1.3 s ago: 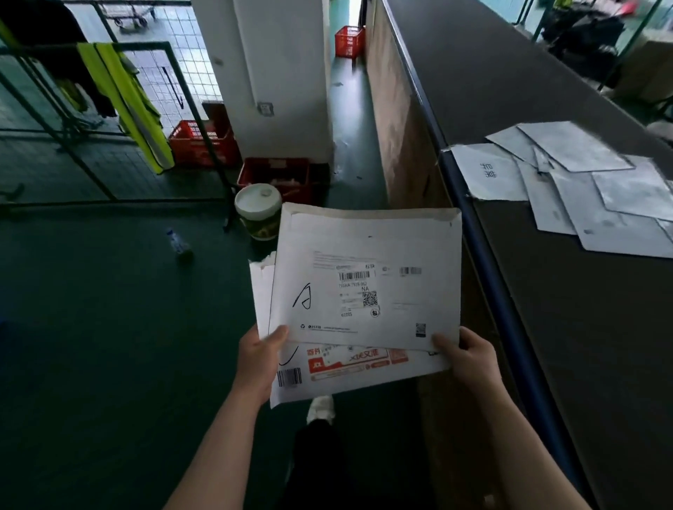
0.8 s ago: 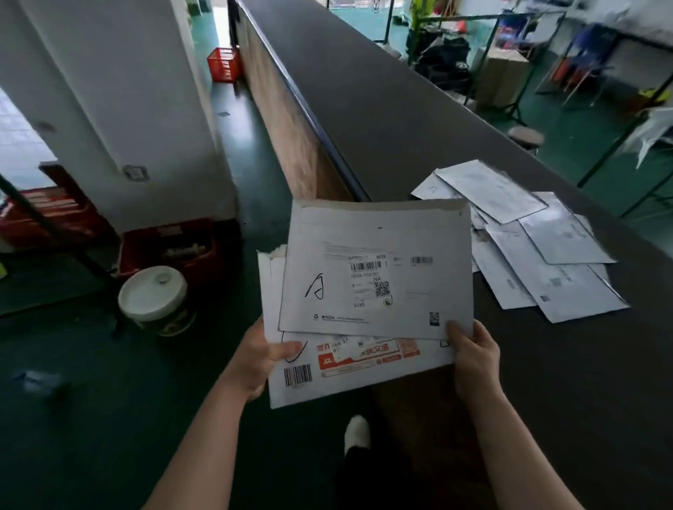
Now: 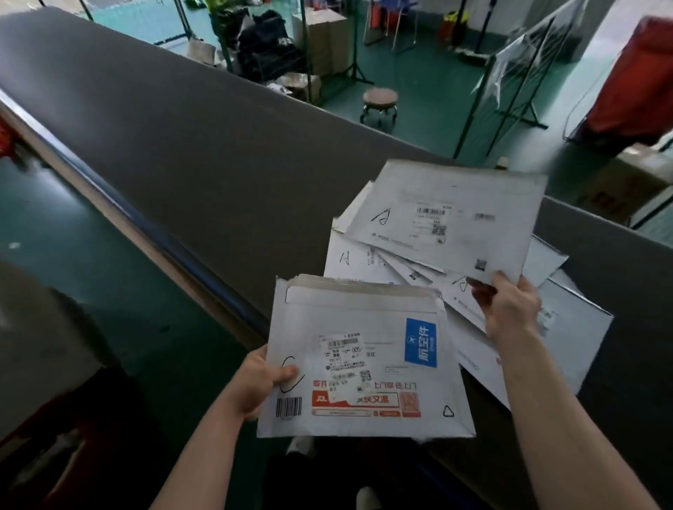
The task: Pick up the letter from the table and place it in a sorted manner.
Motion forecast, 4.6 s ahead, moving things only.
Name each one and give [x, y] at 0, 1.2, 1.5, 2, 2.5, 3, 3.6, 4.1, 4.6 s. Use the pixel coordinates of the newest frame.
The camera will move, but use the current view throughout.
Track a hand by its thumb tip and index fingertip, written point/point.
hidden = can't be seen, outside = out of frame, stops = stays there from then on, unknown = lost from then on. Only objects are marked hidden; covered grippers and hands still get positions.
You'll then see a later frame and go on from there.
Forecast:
white envelope marked C with blue sticker and red print: [363, 360] outside hidden hidden hidden hidden hidden hidden hidden
left hand: [295, 371]/[298, 356] outside outside unknown

